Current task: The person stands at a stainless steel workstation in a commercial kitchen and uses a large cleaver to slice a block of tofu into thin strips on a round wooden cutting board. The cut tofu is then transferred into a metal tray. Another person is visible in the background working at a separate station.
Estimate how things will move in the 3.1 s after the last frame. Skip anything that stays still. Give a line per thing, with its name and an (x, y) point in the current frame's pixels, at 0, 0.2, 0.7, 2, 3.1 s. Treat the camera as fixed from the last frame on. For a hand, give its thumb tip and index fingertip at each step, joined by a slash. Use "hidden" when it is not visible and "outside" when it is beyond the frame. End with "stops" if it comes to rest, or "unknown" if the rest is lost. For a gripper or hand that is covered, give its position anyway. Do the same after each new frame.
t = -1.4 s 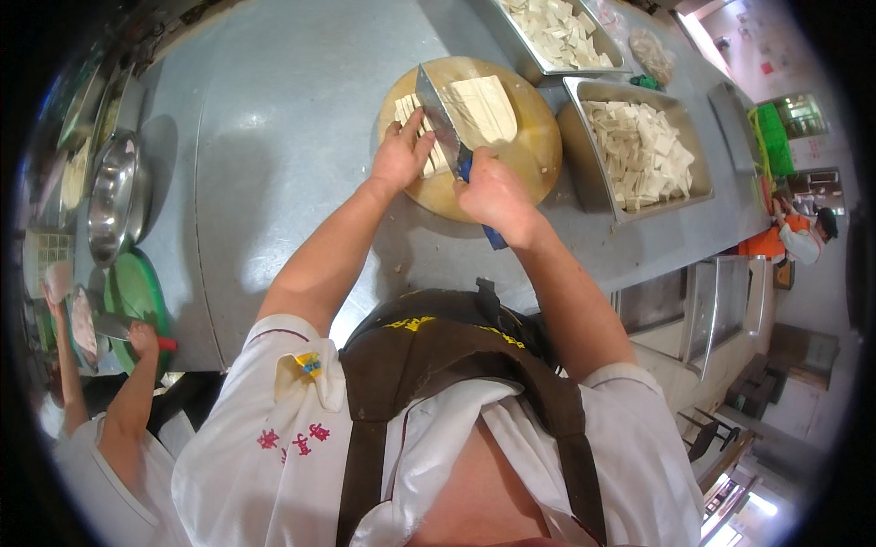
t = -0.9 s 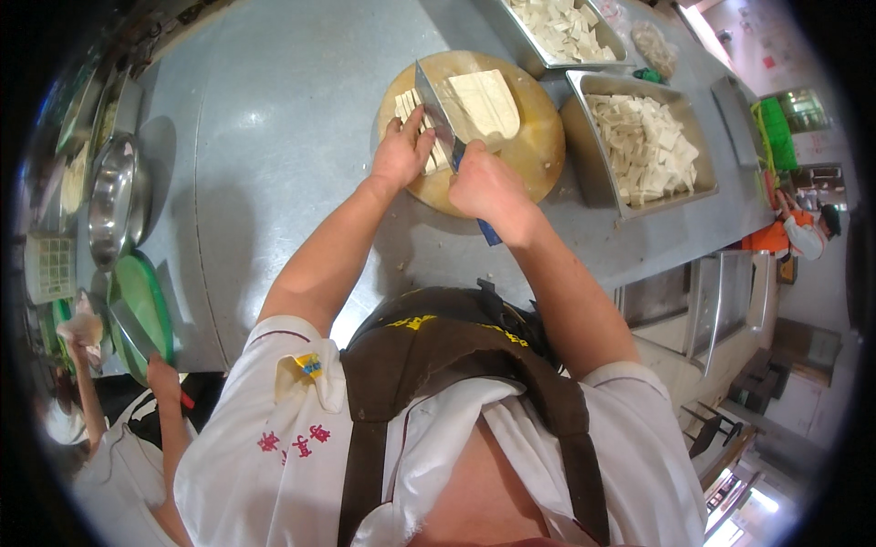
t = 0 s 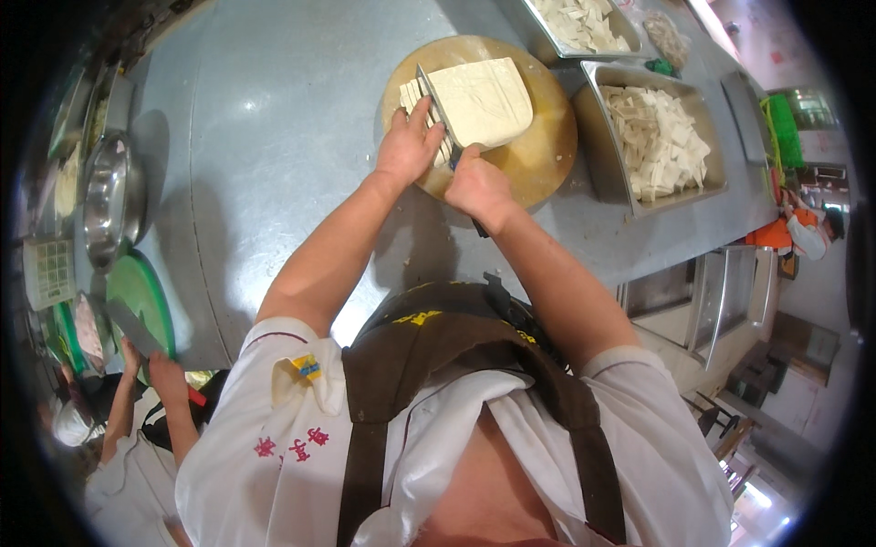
cleaver with blue handle: (443, 123) (443, 121) (466, 108) (458, 116) (442, 119)
right hand: (460, 179)/(473, 162) (456, 174)/(469, 158) (485, 164)/(501, 148) (482, 164)/(489, 151) (464, 177)/(475, 160)

